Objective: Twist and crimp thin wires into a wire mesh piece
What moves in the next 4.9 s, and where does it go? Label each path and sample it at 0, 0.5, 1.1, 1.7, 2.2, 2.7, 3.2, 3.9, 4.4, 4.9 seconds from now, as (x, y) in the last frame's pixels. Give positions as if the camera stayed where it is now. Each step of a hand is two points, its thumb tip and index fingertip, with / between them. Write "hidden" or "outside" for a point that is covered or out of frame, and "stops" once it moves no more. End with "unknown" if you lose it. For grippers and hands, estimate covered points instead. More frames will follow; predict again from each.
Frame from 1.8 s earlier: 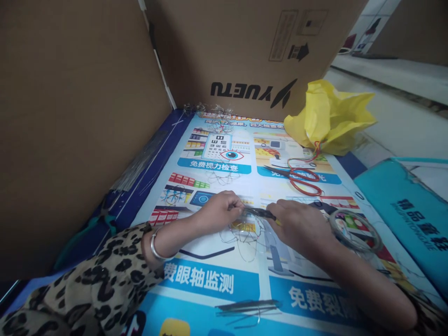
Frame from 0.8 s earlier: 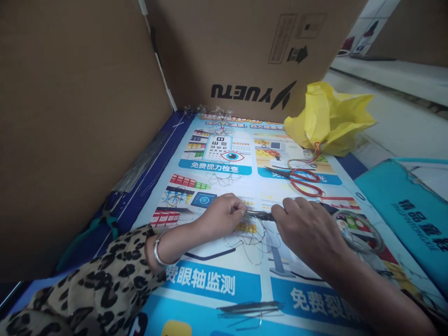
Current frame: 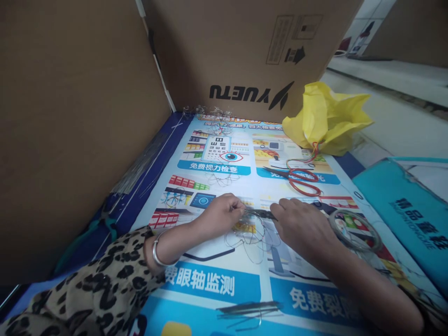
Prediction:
yellow-handled needle-nose pliers: (267, 215) (268, 217) (266, 216) (267, 215) (265, 214) (264, 214) (276, 210) (274, 213) stops
thin wire mesh piece: (247, 233) (247, 230) (247, 230) (247, 231) (249, 231) (248, 231) (244, 219) (244, 226) (244, 226) (246, 229)
left hand: (241, 210)/(242, 216) (240, 213)/(244, 218) (240, 212)/(243, 216) (239, 210)/(242, 215) (237, 210)/(241, 214) (237, 210)/(241, 215) (230, 204)/(235, 207) (233, 208)/(237, 212) (233, 209)/(236, 214) (251, 212)/(253, 213)
right hand: (279, 215)/(278, 218) (270, 218)/(272, 219) (278, 216)/(277, 218) (279, 216)/(279, 219) (278, 215)/(276, 216) (277, 215)/(274, 216) (282, 213)/(284, 213) (285, 214)/(283, 215) (288, 212)/(285, 216) (284, 211)/(284, 214)

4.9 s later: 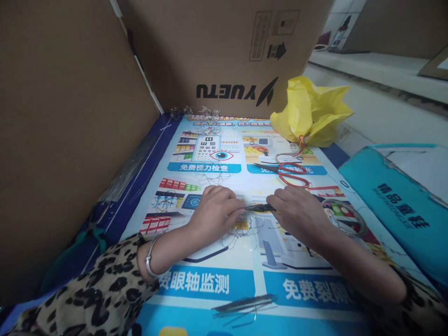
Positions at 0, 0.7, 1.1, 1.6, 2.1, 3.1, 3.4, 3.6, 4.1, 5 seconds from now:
yellow-handled needle-nose pliers: (264, 208) (269, 219) (269, 221) (266, 221) (261, 216) (257, 217) (255, 218) (258, 215) (254, 214) (262, 199)
thin wire mesh piece: (238, 227) (239, 229) (239, 231) (241, 235) (239, 237) (236, 241) (235, 241) (236, 239) (238, 237) (241, 233)
left hand: (242, 209)/(243, 210) (237, 204)/(238, 208) (235, 207)/(237, 211) (236, 214)/(238, 217) (236, 215)/(235, 216) (225, 213)/(228, 217) (225, 214)/(227, 218) (225, 212)/(228, 215) (225, 210)/(230, 214) (232, 209)/(234, 205)
right hand: (275, 206)/(274, 209) (275, 221)/(277, 220) (274, 223)/(277, 221) (276, 222)/(276, 223) (278, 214)/(276, 219) (272, 212)/(271, 219) (270, 212)/(269, 219) (272, 213)/(270, 216) (274, 213)/(269, 217) (257, 205)/(256, 206)

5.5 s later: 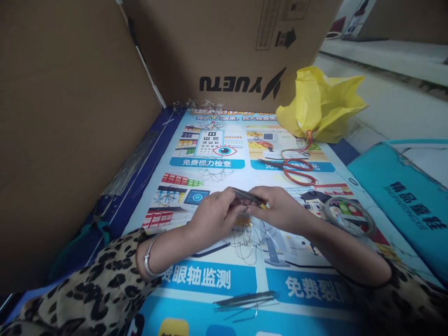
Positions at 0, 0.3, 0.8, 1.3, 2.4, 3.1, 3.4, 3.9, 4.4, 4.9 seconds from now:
yellow-handled needle-nose pliers: (252, 198) (258, 191) (259, 194) (256, 203) (241, 192) (240, 182) (241, 180) (240, 181) (239, 184) (242, 189)
thin wire mesh piece: (246, 235) (250, 224) (240, 230) (235, 233) (223, 222) (223, 222) (230, 220) (230, 228) (226, 231) (225, 226)
left hand: (241, 205)/(237, 206) (246, 215)/(247, 200) (242, 216)/(244, 209) (234, 221)/(250, 218) (229, 203)/(231, 205) (226, 207)/(229, 206) (226, 202)/(229, 199) (230, 211)/(238, 205) (231, 219)/(238, 214) (227, 206)/(230, 209)
right hand: (248, 208)/(250, 209) (252, 203)/(253, 206) (251, 203)/(253, 207) (250, 210)/(254, 215) (235, 197)/(234, 200) (229, 192)/(230, 192) (229, 189)/(231, 188) (228, 189)/(230, 188) (230, 194)/(232, 194) (235, 199)/(238, 202)

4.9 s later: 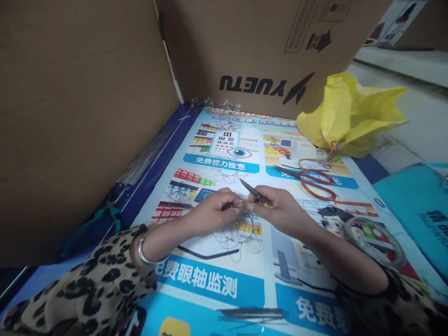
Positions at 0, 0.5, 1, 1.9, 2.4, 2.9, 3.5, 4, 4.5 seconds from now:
yellow-handled needle-nose pliers: (258, 195) (255, 194) (255, 191) (261, 214) stops
left hand: (241, 210)/(243, 214) (238, 206)/(240, 209) (244, 208)/(244, 207) (236, 199)/(235, 204) (236, 203)/(237, 208) (235, 208)/(239, 211) (236, 209)/(239, 214) stops
right hand: (249, 205)/(252, 207) (246, 208)/(249, 210) (245, 203)/(248, 205) (262, 219)/(261, 215) (264, 218)/(264, 215) (265, 217)/(270, 220) (274, 211)/(279, 217) (276, 209)/(280, 217) (278, 207)/(277, 213)

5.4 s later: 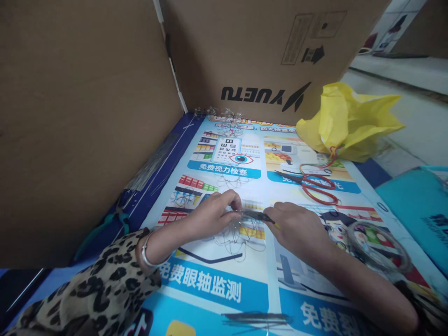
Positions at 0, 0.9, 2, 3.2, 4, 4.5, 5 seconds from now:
thin wire mesh piece: (239, 234) (230, 238) (235, 241) stops
left hand: (237, 214)/(241, 210) (235, 217)/(240, 223) (234, 220)/(236, 229) stops
right hand: (268, 220)/(270, 220) (262, 221)/(262, 222) (276, 220)/(274, 225) stops

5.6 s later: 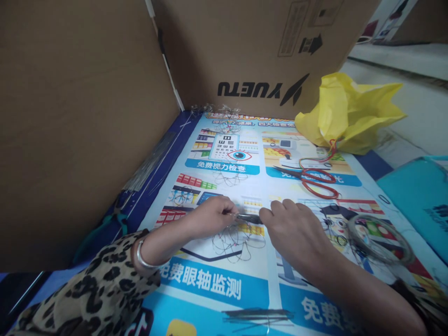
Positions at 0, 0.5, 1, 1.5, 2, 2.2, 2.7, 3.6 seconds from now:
right hand: (274, 219)/(270, 222) (275, 220)/(270, 224) (275, 221)/(271, 225) (273, 220)/(270, 224) (274, 221)/(270, 224) (276, 221)/(271, 224) (265, 227)/(270, 231) (271, 228)/(271, 231)

